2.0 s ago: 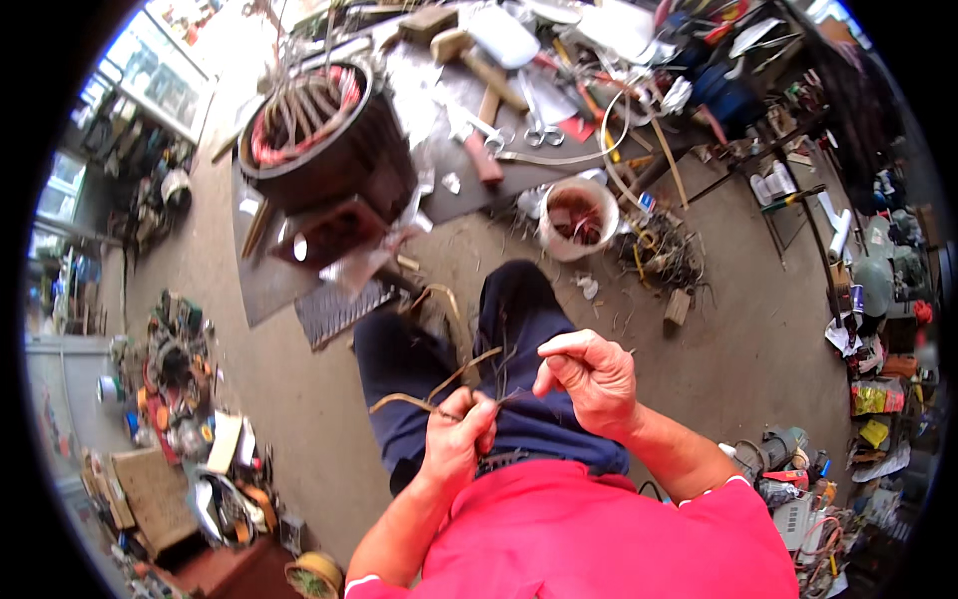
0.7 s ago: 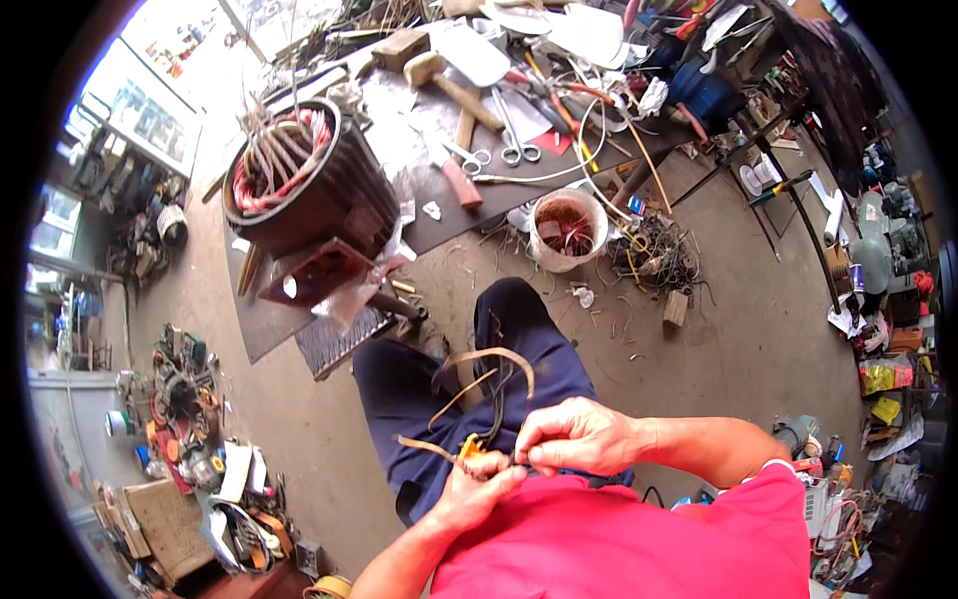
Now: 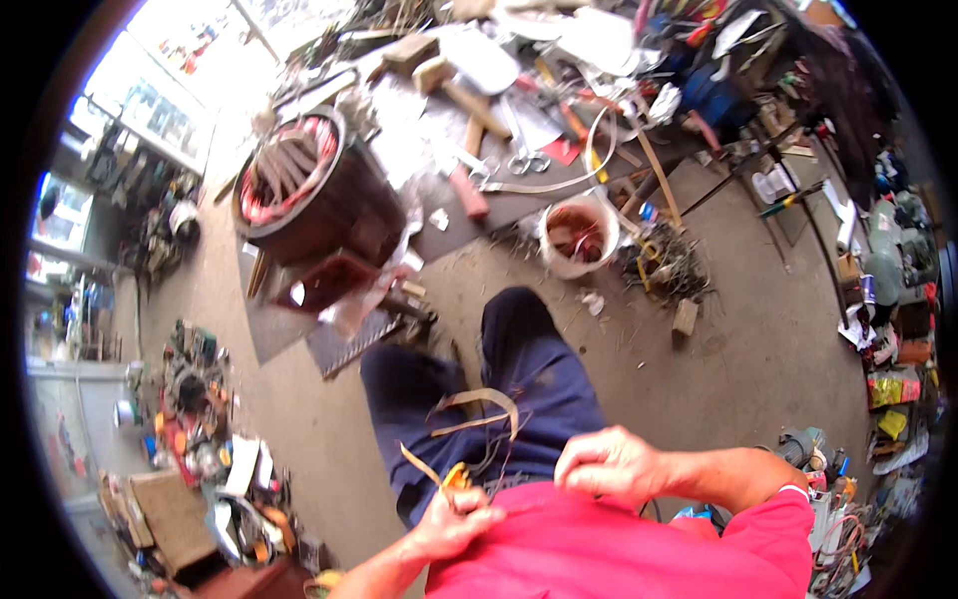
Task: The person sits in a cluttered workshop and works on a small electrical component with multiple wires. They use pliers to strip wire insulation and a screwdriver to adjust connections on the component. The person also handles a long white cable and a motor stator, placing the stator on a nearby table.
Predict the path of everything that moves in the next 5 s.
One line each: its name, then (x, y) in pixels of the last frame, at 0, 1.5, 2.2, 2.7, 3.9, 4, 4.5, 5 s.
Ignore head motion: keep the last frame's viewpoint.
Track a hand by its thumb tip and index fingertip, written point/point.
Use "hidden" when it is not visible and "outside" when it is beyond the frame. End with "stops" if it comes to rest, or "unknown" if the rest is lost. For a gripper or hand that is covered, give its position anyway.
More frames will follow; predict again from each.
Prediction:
orange terminal block with wires: (455, 479) (473, 458) (464, 459) (464, 424) (455, 462) (448, 456) (432, 453) (425, 453)
left hand: (503, 513)/(469, 525) (507, 473)/(501, 469) (501, 482)/(492, 485) (488, 441)/(496, 443) (421, 431)/(431, 430) (401, 434)/(411, 432) (355, 437)/(361, 431) (365, 453)/(351, 437)
right hand: (571, 479)/(564, 482) (551, 408)/(535, 414) (592, 412)/(586, 425) (502, 438)/(493, 393) (502, 382)/(504, 392) (511, 375)/(513, 386) (514, 367)/(513, 382) (475, 412)/(477, 420)

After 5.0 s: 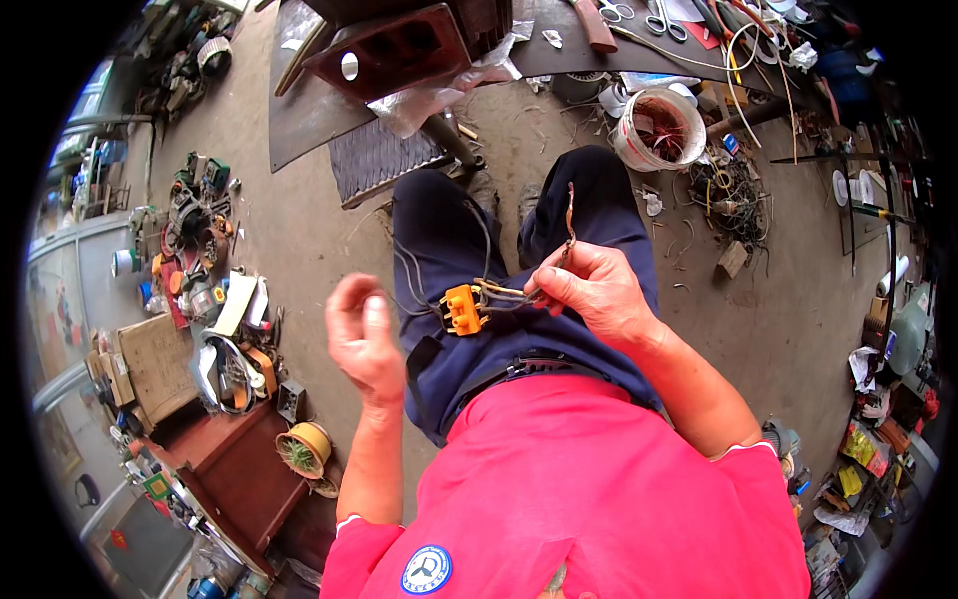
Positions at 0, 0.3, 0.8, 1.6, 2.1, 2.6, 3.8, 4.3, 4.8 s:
orange terminal block with wires: (463, 310) (455, 299) (487, 307) (491, 311) (477, 305) (473, 311) (485, 325) (479, 304) (497, 305)
left hand: (379, 299)/(365, 276) (522, 324)/(517, 277) (505, 305)/(504, 288) (472, 311)/(483, 305) (483, 290)/(472, 282) (557, 370)/(548, 371) (465, 300)/(481, 294) (530, 331)/(533, 317) (507, 322)/(494, 318)
right hand: (542, 269)/(538, 280) (549, 283)/(541, 292) (567, 293)/(558, 294) (513, 325)/(508, 294) (583, 331)/(580, 329) (632, 261)/(629, 297) (531, 295)/(531, 300) (552, 292)/(552, 298) (536, 289)/(535, 296)

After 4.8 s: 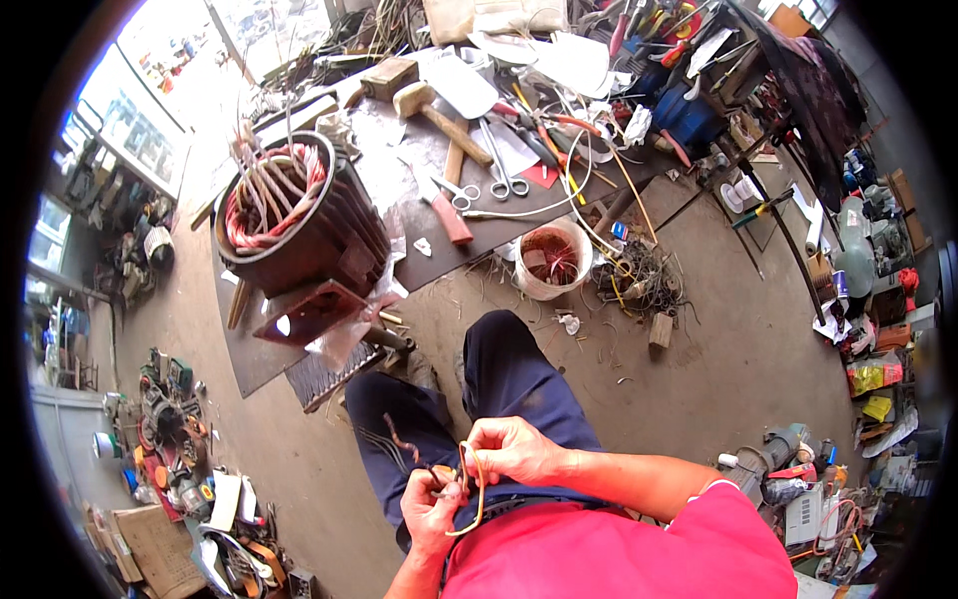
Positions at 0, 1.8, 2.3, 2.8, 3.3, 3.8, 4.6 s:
orange terminal block with wires: (445, 476) (460, 473) (452, 472) (448, 470) (426, 484) (434, 496) (405, 519)
pliers with yellow-black handles: (763, 207) (762, 206) (765, 209) (781, 204) (554, 406) (544, 425) (734, 166)
left hand: (457, 485)/(448, 485) (432, 436)/(432, 440) (440, 441)/(448, 439) (431, 438)/(440, 437) (434, 473)/(443, 470) (445, 489)/(452, 484) (380, 517)/(389, 523)
right hand: (467, 457)/(470, 461) (739, 204)/(755, 214) (777, 193)/(773, 198) (781, 200)/(780, 196) (573, 447)/(560, 434) (567, 432)/(558, 423) (735, 196)/(719, 187)

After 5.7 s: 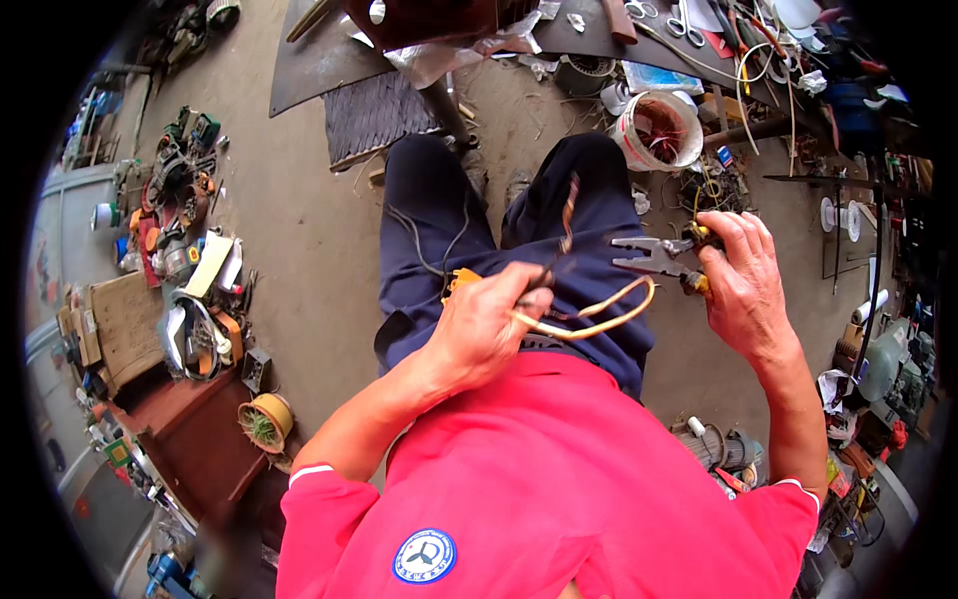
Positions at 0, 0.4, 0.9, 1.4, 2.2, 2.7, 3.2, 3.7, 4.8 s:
orange terminal block with wires: (463, 285) (469, 286) (468, 284) (472, 297) (482, 291) (475, 290) (501, 273) (540, 246) (602, 234)
pliers with yellow-black handles: (666, 256) (665, 286) (659, 313) (705, 267) (723, 33) hidden hidden hidden hidden
steel scissors: (639, 6) (639, 6) (639, 6) (639, 6) (639, 6) outside (702, 46) (655, 287) (691, 280)
left hand: (538, 297)/(538, 281) (540, 343)/(530, 335) (539, 335)/(525, 333) (540, 350)/(524, 354) (484, 278)/(488, 261) (462, 232)/(499, 236) (508, 207)/(535, 212) (634, 213)/(638, 211) (681, 235)/(685, 226)
right hand: (714, 277)/(710, 252) (715, 289)/(703, 264) (715, 307)/(726, 295) (742, 258)/(754, 252) (727, 53)/(735, 47) (639, 11)/(645, 10) (697, 46)/(694, 44) (665, 369)/(672, 319) (687, 346)/(689, 304)

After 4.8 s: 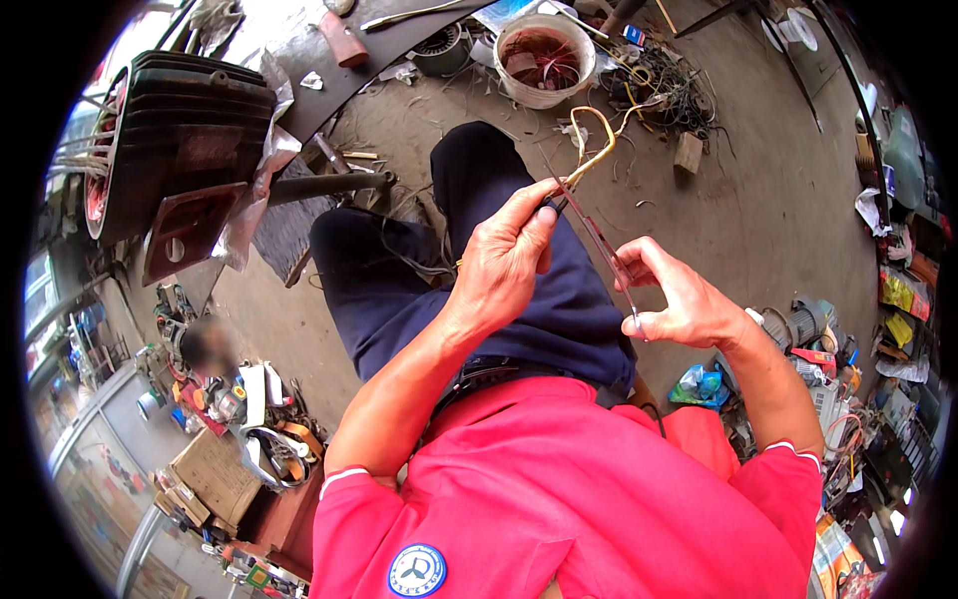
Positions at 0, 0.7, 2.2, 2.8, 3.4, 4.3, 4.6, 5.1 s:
orange terminal block with wires: (461, 273) (519, 218) (521, 258) (525, 255) (528, 254) (538, 216) (521, 218) (541, 242)
steel scissors: (602, 247) (631, 205) (657, 201) (629, 234) (627, 231) (615, 169) (609, 153) (648, 207)
left hand: (552, 213)/(561, 190) (595, 167)/(600, 154) (574, 180)/(600, 161) (575, 176)/(577, 159) (577, 177)/(582, 158) (532, 81)/(546, 90) (533, 70)/(535, 70) (440, 165)/(464, 161)
right hand: (624, 330)/(621, 267) (660, 291)/(663, 236) (675, 284)/(665, 260) (653, 319)/(645, 280) (653, 321)/(643, 280) (573, 259)/(591, 199) (526, 204)/(549, 169) (573, 224)/(590, 209)

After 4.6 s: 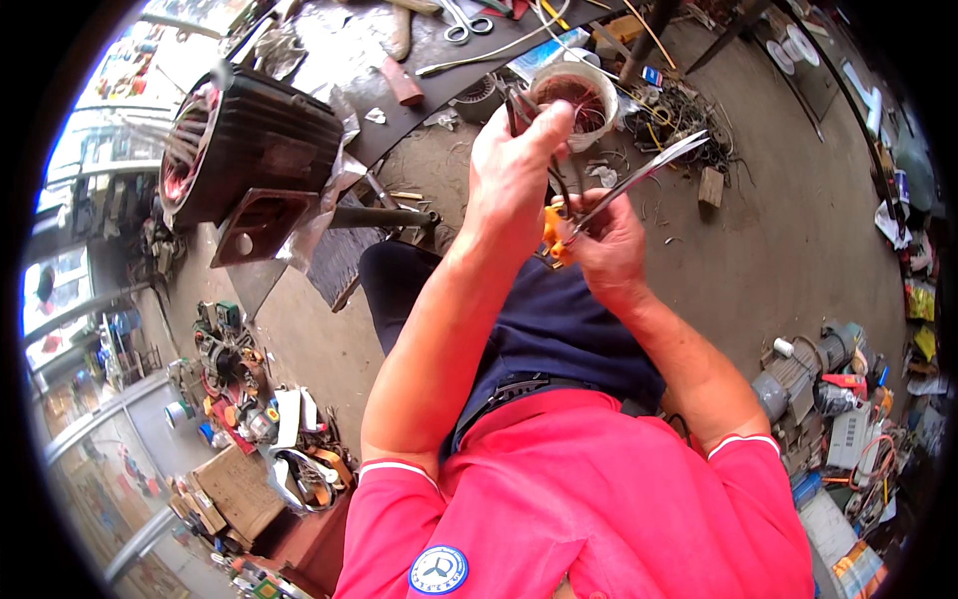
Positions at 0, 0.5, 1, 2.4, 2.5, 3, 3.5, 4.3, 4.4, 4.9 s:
orange terminal block with wires: (555, 235) (573, 262) (616, 267) (590, 237) (594, 233) (615, 204) (615, 163) (590, 155) (543, 167) (391, 305)
steel scissors: (629, 181) (663, 228) (692, 250) (706, 224) (708, 220) (715, 208) (719, 167) (682, 118) (653, 110) (536, 194)
left hand: (558, 110)/(561, 111) (487, 194)/(506, 192) (577, 148)/(589, 134) (666, 167)/(680, 183) (671, 165)/(683, 183) (688, 144)/(696, 169) (695, 123)/(698, 154) outside outside (216, 160)/(231, 150)
right hand: (559, 227)/(578, 198) (601, 246)/(615, 233) (645, 253)/(647, 247) (728, 329)/(711, 251) (731, 326)/(715, 249) (737, 295)/(726, 259) (739, 259)/(731, 218) (592, 173)/(605, 143) (560, 181)/(568, 160) (439, 352)/(453, 229)

